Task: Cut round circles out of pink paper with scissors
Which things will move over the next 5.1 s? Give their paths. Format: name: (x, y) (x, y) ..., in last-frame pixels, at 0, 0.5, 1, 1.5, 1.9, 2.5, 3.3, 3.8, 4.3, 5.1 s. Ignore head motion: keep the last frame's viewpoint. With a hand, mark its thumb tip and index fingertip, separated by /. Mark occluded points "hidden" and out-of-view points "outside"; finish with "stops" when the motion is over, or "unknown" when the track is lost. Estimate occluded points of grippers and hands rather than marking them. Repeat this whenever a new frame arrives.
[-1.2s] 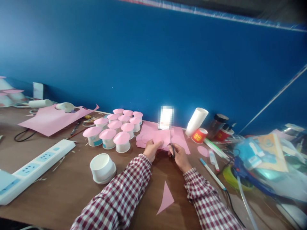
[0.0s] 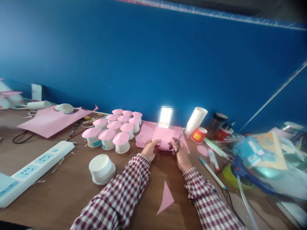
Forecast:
left hand: (161, 140)/(158, 140) (167, 141)/(164, 143) (169, 144)/(166, 149) (169, 144)/(165, 150) (168, 143)/(164, 147) (167, 143)/(165, 148) (168, 143)/(165, 146) stops
right hand: (173, 141)/(173, 140) (176, 141)/(177, 142) (173, 142)/(175, 140) (175, 141)/(176, 146) (173, 142)/(178, 143) (175, 141)/(175, 144) (175, 141)/(174, 145) (173, 141)/(176, 141) (173, 142)/(174, 140) (172, 142)/(173, 140)

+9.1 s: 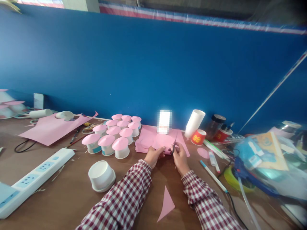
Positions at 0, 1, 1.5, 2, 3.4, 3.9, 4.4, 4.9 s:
black-handled scissors: (174, 145) (174, 145) (173, 146) (168, 147) (160, 151) (168, 148) stops
small pink paper piece: (164, 142) (164, 142) (160, 140) (153, 138) (151, 137) (155, 139) (157, 138) (157, 140)
left hand: (167, 145)/(165, 149) (167, 146)/(165, 148) (162, 144)/(162, 146) (157, 141)/(156, 141) (157, 141)/(157, 142) (157, 141)/(158, 142) (159, 141)/(160, 142) (160, 143)/(160, 144)
right hand: (172, 145)/(173, 142) (172, 146)/(173, 143) (169, 147)/(171, 142) (165, 150)/(166, 144) (161, 157)/(158, 148) (165, 150)/(164, 145) stops

